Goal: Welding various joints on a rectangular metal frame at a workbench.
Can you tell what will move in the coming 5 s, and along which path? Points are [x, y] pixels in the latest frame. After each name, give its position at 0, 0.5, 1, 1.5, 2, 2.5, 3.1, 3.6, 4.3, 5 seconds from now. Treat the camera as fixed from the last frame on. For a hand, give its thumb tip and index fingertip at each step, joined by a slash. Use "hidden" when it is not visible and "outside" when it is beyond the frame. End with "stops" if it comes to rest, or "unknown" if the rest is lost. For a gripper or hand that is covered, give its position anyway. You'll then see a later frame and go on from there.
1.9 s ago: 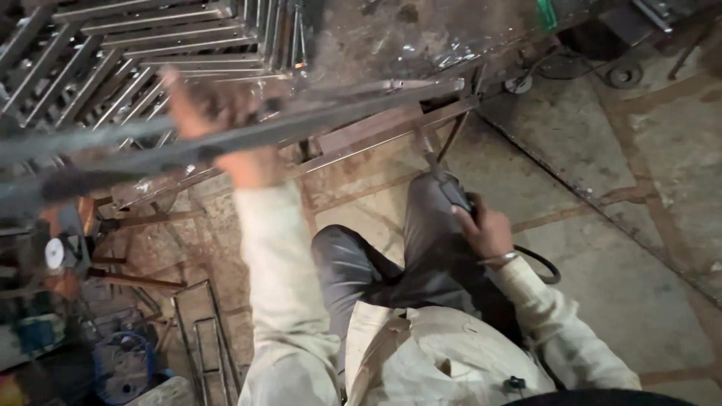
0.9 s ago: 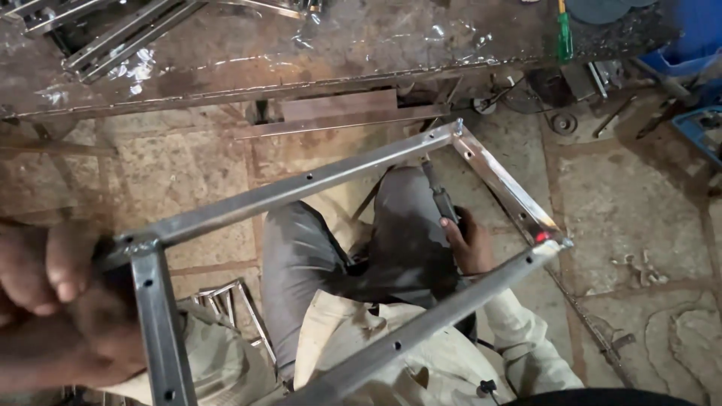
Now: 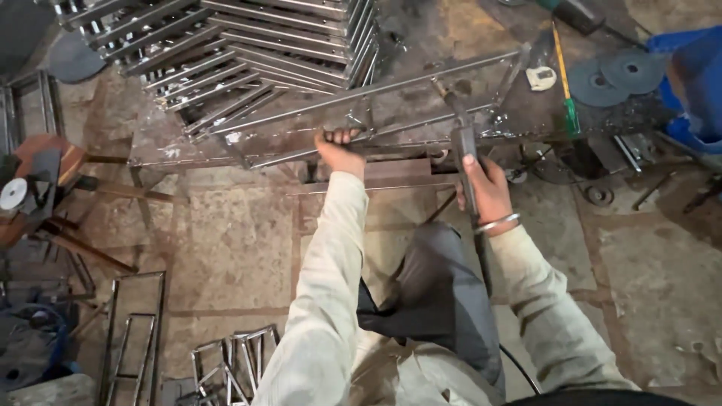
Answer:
welding torch: [464, 138] [457, 142] [457, 142] [467, 169] [455, 213] [443, 218] [438, 200] [439, 198] stops
rectangular steel tube frame: [363, 113] [366, 116] [387, 113] [394, 118] [360, 43] [327, 197] [334, 220] stops
left hand: [319, 128]/[328, 138] [316, 118]/[327, 129] [417, 97]/[390, 86] [457, 102]/[438, 97] [321, 14]/[326, 16] [232, 177]/[259, 191] [238, 209]/[266, 223] [236, 203]/[267, 216] stops
right hand: [469, 157]/[462, 164] [462, 144]/[455, 157] [458, 148]/[453, 162] [465, 185]/[467, 195] [458, 237]/[465, 244] [444, 236]/[456, 222] [435, 216]/[450, 210] [437, 212]/[451, 223] [437, 209]/[445, 212] [436, 212]/[448, 213]

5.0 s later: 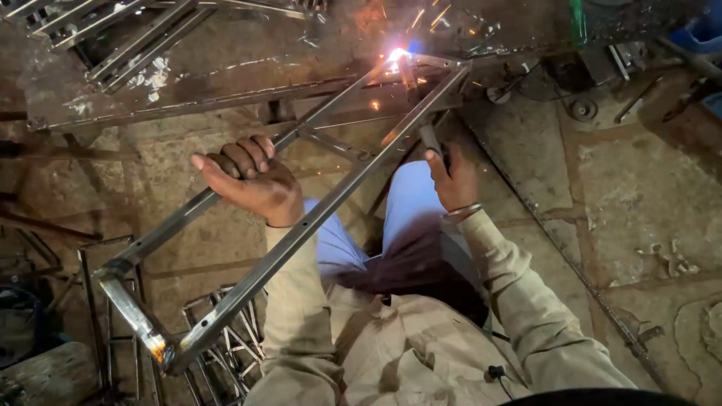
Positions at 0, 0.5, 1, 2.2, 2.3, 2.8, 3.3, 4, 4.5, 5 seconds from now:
welding torch: [428, 134] [427, 136] [426, 138] [432, 137] [433, 137] [432, 140] [432, 142] [432, 166] [433, 169] [428, 161]
rectangular steel tube frame: [316, 169] [313, 170] [312, 171] [315, 173] [315, 173] [313, 173] [311, 174] [191, 58] [512, 142] [519, 148]
left hand: [193, 163]/[233, 177] [187, 165]/[232, 180] [188, 166]/[232, 182] [193, 168]/[230, 182] [195, 167]/[231, 183] [189, 167]/[229, 180] [188, 171]/[226, 180] [168, 47]/[149, 18] [556, 204]/[564, 180] [591, 220]/[570, 217]
right hand: [428, 155]/[440, 154] [426, 154]/[433, 150] [426, 156]/[434, 151] [433, 154]/[442, 163] [435, 154]/[443, 165] [435, 156]/[434, 155] [433, 157]/[433, 159] [438, 184]/[437, 179] [436, 188]/[442, 181] [431, 181]/[445, 170]

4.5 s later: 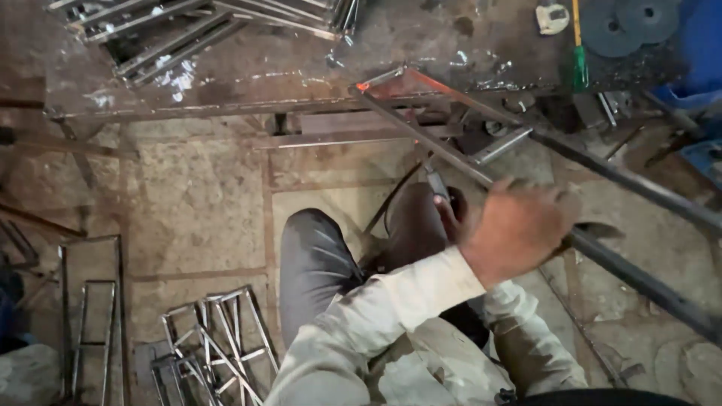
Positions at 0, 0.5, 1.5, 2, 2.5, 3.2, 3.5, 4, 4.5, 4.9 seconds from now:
welding torch: [435, 180] [432, 172] [429, 156] [430, 154] [427, 151] [429, 151] [429, 152] [430, 159] [442, 189] hidden
rectangular steel tube frame: [519, 158] [526, 165] [526, 173] [529, 173] [526, 170] [528, 169] [528, 168] [529, 170] [512, 146] [72, 339]
left hand: [559, 221]/[568, 198] [593, 239]/[572, 235] [585, 246]/[577, 238] [581, 251]/[575, 250] [591, 245]/[575, 248] [590, 241]/[580, 243] [591, 242]/[582, 241] [590, 245]/[575, 246] [565, 168]/[549, 155] [126, 261]/[123, 277]
right hand: [437, 199]/[443, 192] [434, 192]/[448, 181] [431, 177]/[440, 164] [431, 175]/[440, 165] [427, 172]/[435, 159] [428, 171]/[437, 153] [428, 171]/[437, 157] [429, 178]/[436, 161] [453, 225]/[459, 212] [459, 226]/[464, 215]

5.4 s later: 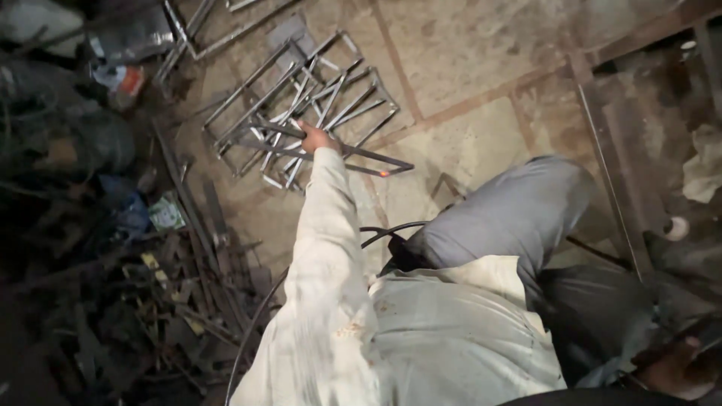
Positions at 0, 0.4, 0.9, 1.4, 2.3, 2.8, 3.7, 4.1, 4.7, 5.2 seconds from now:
welding torch: hidden hidden hidden [690, 311] [643, 317] [646, 322] outside outside outside outside
rectangular steel tube frame: [322, 149] [314, 151] [351, 125] [545, 167] stops
left hand: [299, 120]/[310, 124] [267, 159]/[283, 157] [283, 120]/[298, 116] [452, 83]/[454, 83] unknown
right hand: [682, 336]/[682, 349] [721, 355]/outside outside [661, 323]/[665, 330] [641, 327]/[648, 320] [649, 333]/[650, 329] outside outside outside outside

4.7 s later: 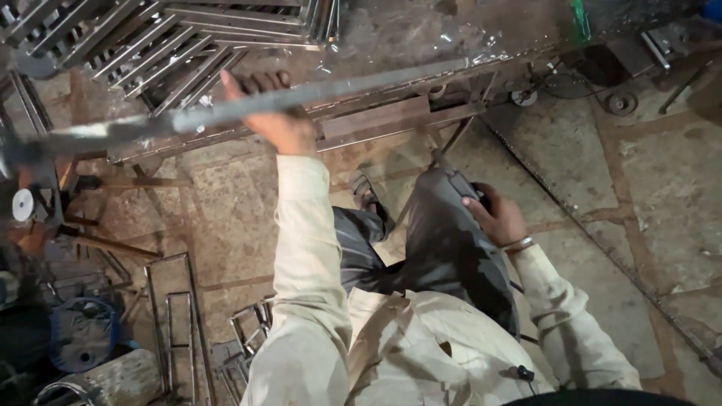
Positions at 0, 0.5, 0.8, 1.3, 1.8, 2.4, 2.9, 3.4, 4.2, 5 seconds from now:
welding torch: [463, 186] [446, 171] [443, 159] [443, 151] [440, 148] [438, 150] [438, 151] [439, 152] [440, 158] [442, 173]
rectangular steel tube frame: [254, 107] [329, 181] [335, 192] [334, 195] [333, 194] [331, 194] [331, 192] [330, 191] [328, 189] [516, 116]
left hand: [219, 84]/[247, 92] [258, 144]/[285, 158] [266, 163]/[292, 173] [264, 166]/[289, 175] [259, 164]/[287, 177] [260, 167]/[286, 176] [260, 166]/[285, 175] [261, 165]/[285, 176] [256, 155]/[280, 169] [551, 178]/[526, 124]
right hand: [466, 201]/[474, 186] [448, 187]/[462, 171] [446, 175]/[459, 163] [444, 165]/[457, 162] [442, 162]/[454, 155] [440, 164]/[452, 158] [439, 165]/[452, 159] [440, 165]/[450, 160] [444, 173]/[454, 164] [462, 156]/[492, 163]

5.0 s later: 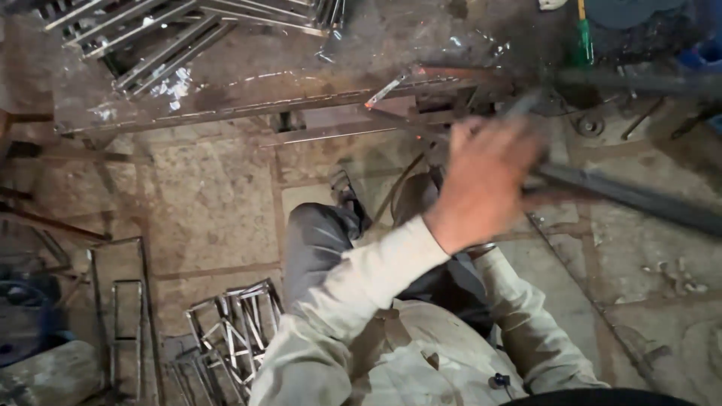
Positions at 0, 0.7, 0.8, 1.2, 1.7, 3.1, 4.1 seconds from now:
welding torch: [437, 175] [435, 148] [436, 148] [433, 144] [435, 145] [437, 144] [457, 172]
rectangular steel tube frame: [530, 130] [540, 153] [541, 153] [539, 151] [543, 152] [545, 151] outside
left hand: [559, 199]/[540, 140] [539, 210]/[555, 198] [537, 208]/[558, 197] [536, 207]/[551, 198] [541, 211]/[554, 199] [540, 206]/[559, 193] outside
right hand: [458, 159]/[488, 168] [443, 177]/[489, 170] [444, 175]/[489, 168] [450, 173]/[495, 171] [452, 168]/[498, 171] [447, 184]/[471, 183] [460, 188]/[467, 178]

